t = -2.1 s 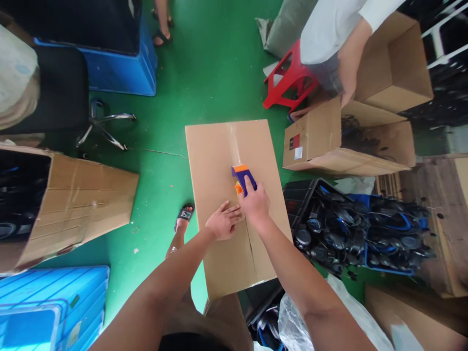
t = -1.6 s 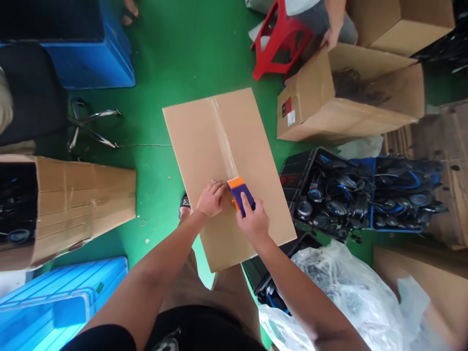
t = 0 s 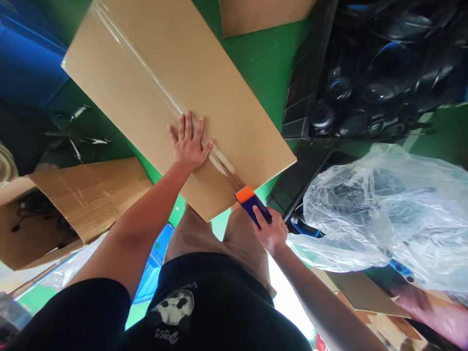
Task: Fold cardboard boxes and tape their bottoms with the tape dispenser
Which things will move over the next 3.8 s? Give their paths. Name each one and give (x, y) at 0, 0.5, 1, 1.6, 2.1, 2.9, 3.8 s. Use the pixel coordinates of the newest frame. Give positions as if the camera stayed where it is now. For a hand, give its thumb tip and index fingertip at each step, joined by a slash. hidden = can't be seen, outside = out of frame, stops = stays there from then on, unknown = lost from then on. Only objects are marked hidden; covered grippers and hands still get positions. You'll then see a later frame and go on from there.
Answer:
large closed cardboard box: (174, 102) (174, 101) (175, 102) (183, 98) (192, 104) (192, 114) (182, 109)
blue and orange tape dispenser: (252, 204) (256, 210) (261, 214) (255, 197) (268, 201) (289, 233) hidden
left hand: (213, 142)/(202, 118) (211, 140)/(199, 116) (211, 138)/(197, 116) (206, 135)/(193, 112) (216, 149)/(208, 125) (243, 216)/(248, 209) (202, 155)/(213, 142)
right hand: (256, 220)/(253, 207) (261, 227)/(259, 218) (266, 229)/(263, 217) (255, 208)/(248, 203) (267, 211)/(264, 205) (288, 239)/(295, 235) unknown

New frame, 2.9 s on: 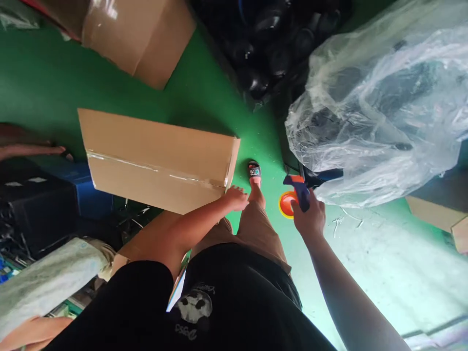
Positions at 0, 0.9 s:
left hand: (247, 205)/(251, 196) (183, 182)/(185, 169)

